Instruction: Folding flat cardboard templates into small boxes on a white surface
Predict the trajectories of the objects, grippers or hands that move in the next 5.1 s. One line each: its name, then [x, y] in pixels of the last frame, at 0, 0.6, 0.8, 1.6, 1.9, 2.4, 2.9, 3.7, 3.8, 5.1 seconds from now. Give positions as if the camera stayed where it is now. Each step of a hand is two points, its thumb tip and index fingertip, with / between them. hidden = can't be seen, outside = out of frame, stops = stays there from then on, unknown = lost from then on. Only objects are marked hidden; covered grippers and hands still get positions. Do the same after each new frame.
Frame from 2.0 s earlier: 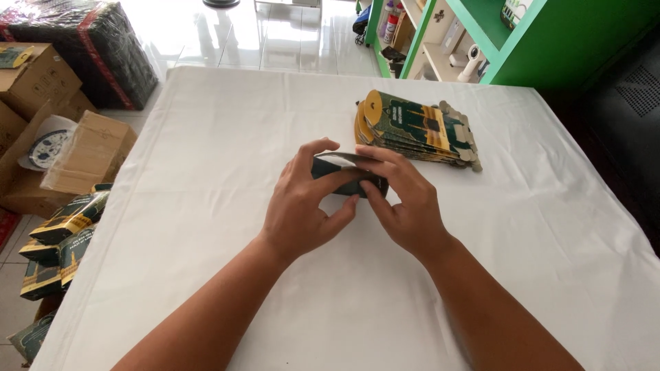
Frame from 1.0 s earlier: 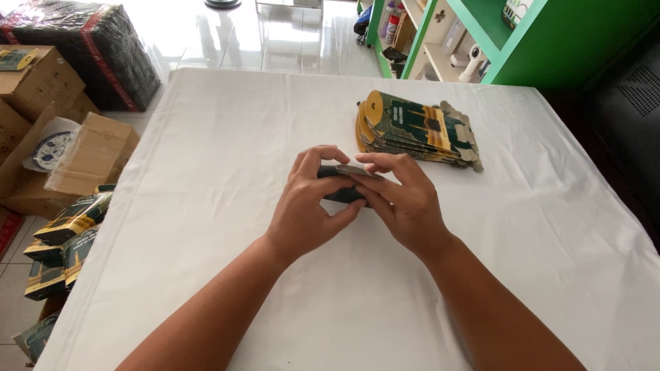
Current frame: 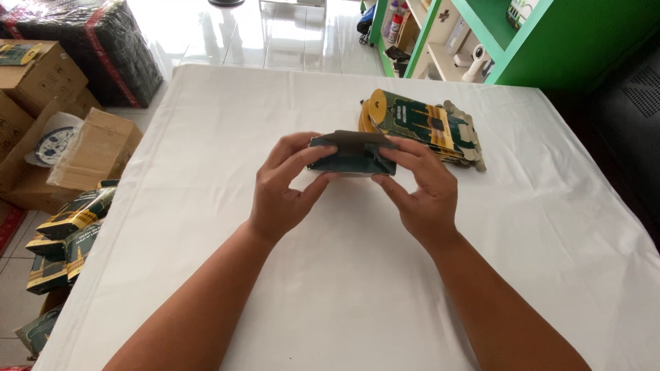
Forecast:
green and gold cardboard gift box: [352, 156] [353, 175] [360, 185] [365, 190] [365, 190] [367, 191] [359, 166] [356, 183] [356, 185] [351, 162]
left hand: [334, 171]/[333, 148] [371, 223]/[345, 159] [370, 232]/[351, 186] [365, 235]/[348, 195] [365, 236]/[348, 195] [368, 239]/[349, 196] [362, 220]/[333, 147] [346, 207]/[343, 156] [353, 209]/[342, 162] [364, 204]/[324, 123]
right hand: [374, 176]/[384, 148] [374, 188]/[374, 170] [375, 201]/[373, 145] [369, 191]/[383, 156] [369, 189]/[385, 154] [372, 188]/[386, 154] [360, 192]/[391, 141] [366, 198]/[374, 156] [366, 200]/[374, 164] [373, 178]/[382, 149]

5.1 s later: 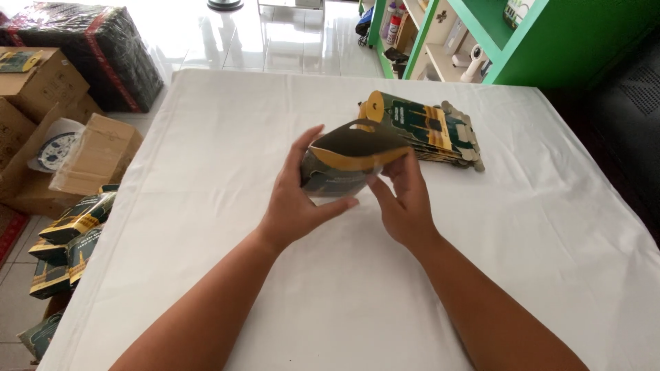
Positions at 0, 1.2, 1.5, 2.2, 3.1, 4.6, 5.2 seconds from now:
green and gold cardboard gift box: [349, 163] [348, 179] [345, 180] [344, 183] [350, 184] hidden hidden
left hand: [361, 204]/[320, 125] [339, 185]/[331, 168] [334, 185]/[321, 167] [333, 180]/[323, 151] [351, 177]/[350, 159] [193, 150]/[168, 122] [339, 199]/[337, 180]
right hand: [371, 179]/[379, 149] [369, 181]/[374, 158] [371, 182]/[379, 156] [369, 178]/[380, 149] [366, 180]/[362, 156] [340, 207]/[342, 170] [431, 157]/[429, 143]

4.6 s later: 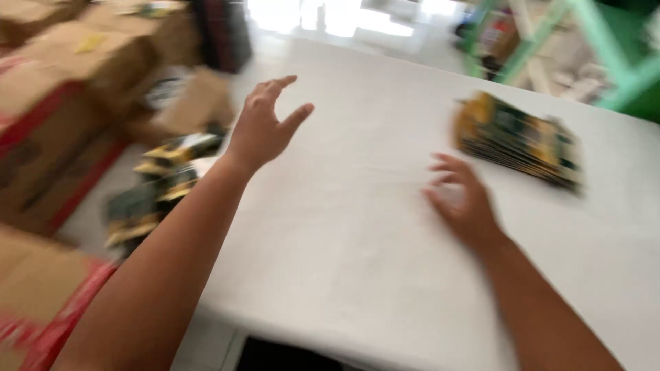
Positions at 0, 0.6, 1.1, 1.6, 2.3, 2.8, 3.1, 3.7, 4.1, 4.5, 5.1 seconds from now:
green and gold cardboard gift box: [521, 134] [523, 128] [526, 117] [458, 148] [465, 156] [464, 153] [461, 162] [457, 163] [461, 161] [472, 164] [466, 165]
left hand: [310, 107]/[294, 78] [425, 184]/[425, 167] [419, 133]/[423, 127] [444, 153]/[442, 138] [472, 209]/[453, 118] [459, 199]/[445, 118] [448, 176]/[461, 149] [434, 157]/[449, 147] [457, 169]/[476, 146] [468, 197]/[480, 172] [462, 196]/[472, 172]
right hand: [426, 191]/[437, 157] [526, 168]/[529, 152] [557, 153]/[564, 137] [484, 157]/[477, 150] [472, 184]/[457, 137] [479, 172]/[489, 149] [475, 177]/[474, 151] [498, 181]/[490, 165] [456, 197]/[503, 172] [459, 204]/[512, 167] [462, 195]/[471, 170]

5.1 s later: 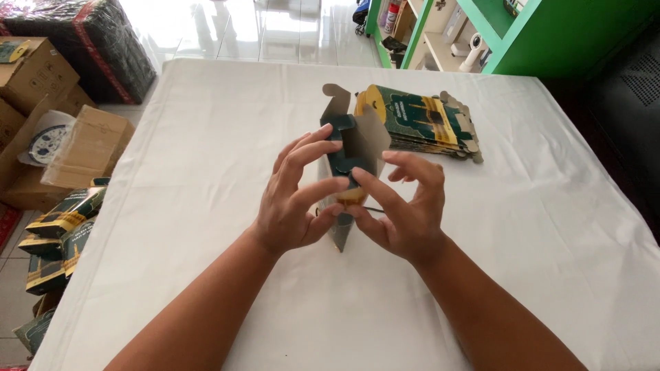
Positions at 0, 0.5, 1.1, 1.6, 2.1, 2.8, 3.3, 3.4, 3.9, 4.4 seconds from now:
green and gold cardboard gift box: [349, 172] [350, 172] [363, 163] [346, 171] [348, 173] [350, 154] [364, 172] stops
left hand: [346, 209]/[346, 184] [341, 213]/[346, 189] [355, 202]/[347, 164] [351, 211]/[353, 190] [354, 217]/[347, 200] [326, 175]/[316, 152] [340, 188]/[345, 171] [340, 187]/[332, 172] [348, 197]/[332, 192] [349, 195]/[328, 193]
right hand: [353, 204]/[353, 177] [342, 227]/[349, 182] [398, 155]/[388, 136] [367, 207]/[366, 187] [365, 204]/[366, 200] [391, 199]/[421, 155] [352, 178]/[362, 178] [355, 174]/[364, 177] [359, 172]/[368, 180] [360, 175]/[369, 185]

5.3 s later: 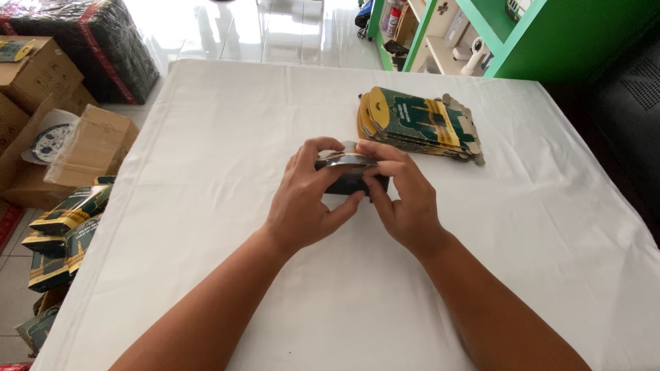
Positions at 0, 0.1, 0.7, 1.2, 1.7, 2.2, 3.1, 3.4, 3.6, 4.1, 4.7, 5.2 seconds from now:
green and gold cardboard gift box: [351, 173] [350, 174] [347, 172] [342, 168] [347, 150] [345, 151] [366, 183] [365, 183] [362, 178] [360, 175] [356, 170] [353, 179]
left hand: [360, 194]/[353, 170] [361, 195]/[355, 175] [355, 191]/[352, 178] [351, 180]/[343, 174] [334, 170]/[321, 144] [319, 151]/[298, 127] [373, 226]/[372, 195] [371, 224]/[369, 191] [370, 219]/[355, 180] [376, 218]/[354, 174] [354, 192]/[333, 142] [356, 202]/[342, 158]
right hand: [363, 174]/[366, 172] [363, 173]/[367, 175] [362, 178]/[365, 174] [349, 195]/[363, 157] [373, 167]/[383, 146] [358, 186]/[394, 147] [402, 174]/[396, 153] [399, 171]/[394, 152] [364, 184]/[383, 140] [367, 180]/[384, 135] [356, 188]/[383, 143] [357, 194]/[365, 160]

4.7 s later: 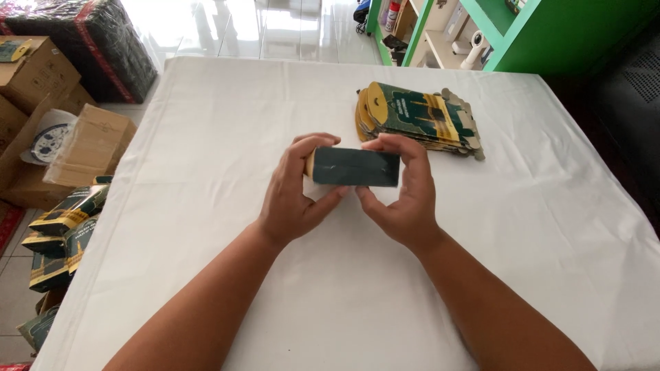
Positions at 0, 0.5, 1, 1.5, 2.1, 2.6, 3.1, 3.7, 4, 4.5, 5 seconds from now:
green and gold cardboard gift box: [354, 167] [351, 176] [356, 171] [348, 122] [349, 163] [334, 159] [352, 181] [344, 172] [342, 170] [341, 166] [343, 171]
left hand: [352, 189]/[330, 139] [354, 199]/[340, 154] [350, 188]/[339, 148] [300, 140]/[282, 116] [353, 188]/[296, 108] [351, 191]/[301, 120] [356, 203]/[345, 144] [314, 165]/[307, 120] [333, 177]/[330, 158] [324, 165]/[317, 149] [325, 165]/[319, 134]
right hand: [355, 185]/[381, 139] [356, 191]/[363, 157] [358, 186]/[376, 148] [361, 169]/[388, 129] [361, 168]/[395, 120] [380, 154]/[375, 147] [374, 208]/[356, 183] [367, 180]/[362, 152] [366, 174]/[367, 148] [371, 168]/[382, 140] [369, 174]/[379, 144]

